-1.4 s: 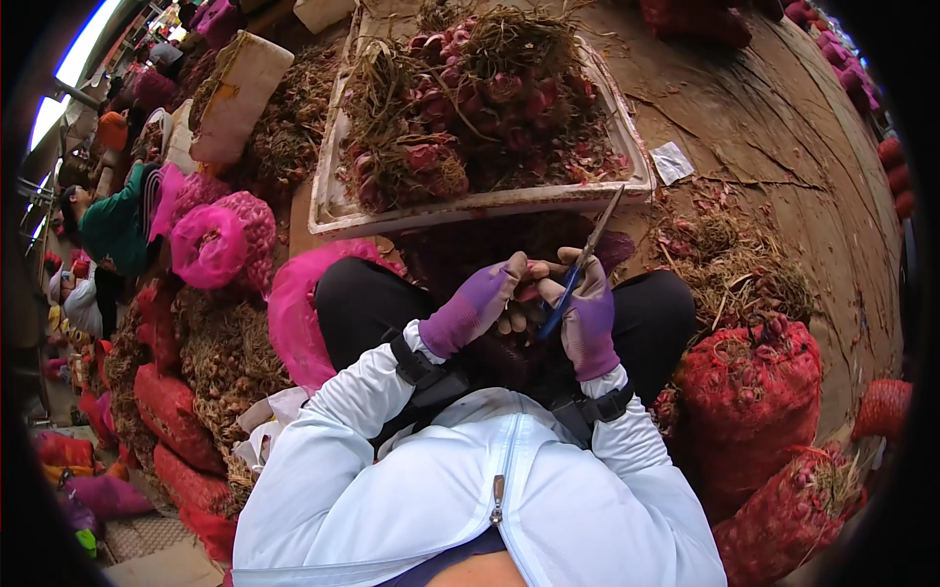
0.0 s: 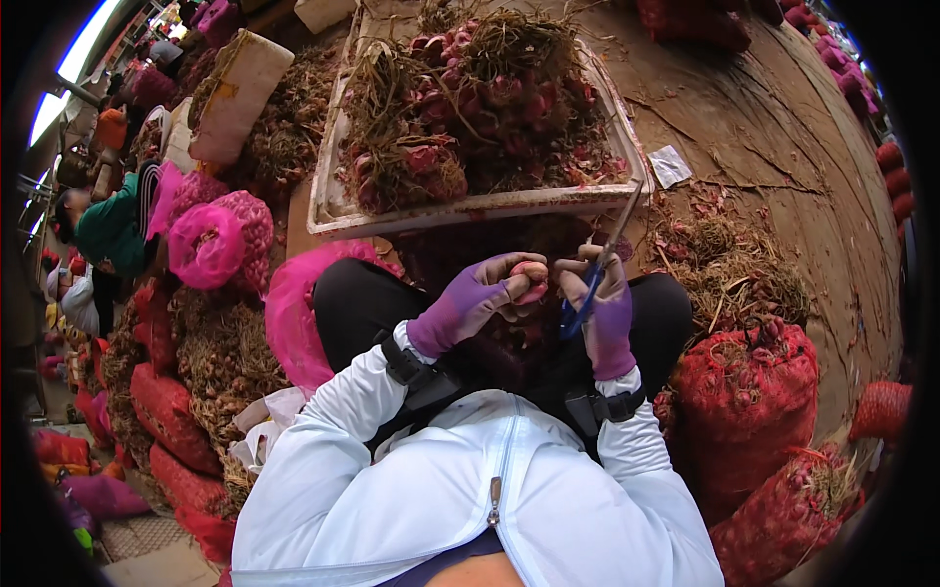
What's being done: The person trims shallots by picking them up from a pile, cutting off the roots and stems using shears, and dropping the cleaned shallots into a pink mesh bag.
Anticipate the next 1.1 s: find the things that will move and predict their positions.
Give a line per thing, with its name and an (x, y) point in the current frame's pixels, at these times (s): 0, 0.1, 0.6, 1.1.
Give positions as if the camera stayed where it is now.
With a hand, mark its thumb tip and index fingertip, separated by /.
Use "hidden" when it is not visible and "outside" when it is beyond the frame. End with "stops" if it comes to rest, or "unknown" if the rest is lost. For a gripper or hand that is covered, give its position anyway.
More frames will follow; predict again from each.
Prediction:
blue-handled shears: (601, 264) (575, 266) (596, 274) (593, 279)
small red shallot: (529, 277) (532, 275) (547, 273) (542, 281)
left hand: (530, 283)/(544, 265) (532, 285)/(543, 262) (530, 283)/(522, 237) (538, 279)/(550, 273)
right hand: (562, 278)/(580, 250) (543, 286)/(562, 252) (563, 278)/(580, 257) (557, 284)/(575, 265)

